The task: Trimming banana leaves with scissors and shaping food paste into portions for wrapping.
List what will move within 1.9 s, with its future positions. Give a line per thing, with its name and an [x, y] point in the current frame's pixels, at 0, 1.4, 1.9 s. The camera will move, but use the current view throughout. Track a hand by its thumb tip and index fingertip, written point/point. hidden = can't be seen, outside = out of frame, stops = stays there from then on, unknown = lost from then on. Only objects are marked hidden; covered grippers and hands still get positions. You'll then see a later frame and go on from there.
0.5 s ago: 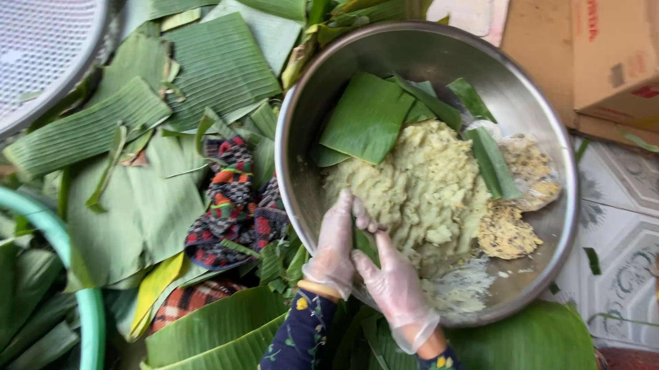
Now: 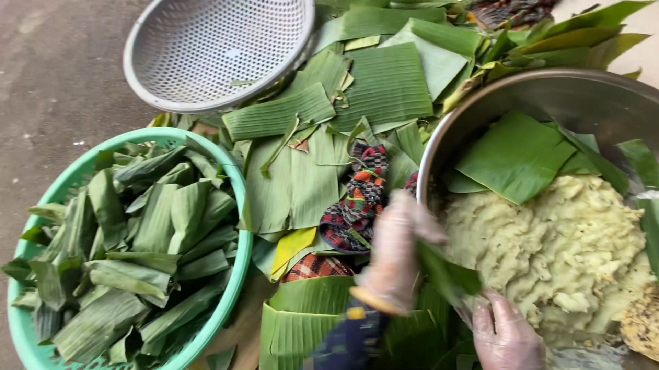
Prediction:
glossy green banana leaf piece: [515, 156] [598, 159] [565, 163]
left hand: [406, 197]/[420, 229] [454, 196]/[457, 174] [454, 196]/[461, 177]
right hand: [475, 303]/[484, 286] [629, 190]/[634, 200] [485, 197]/[485, 182]

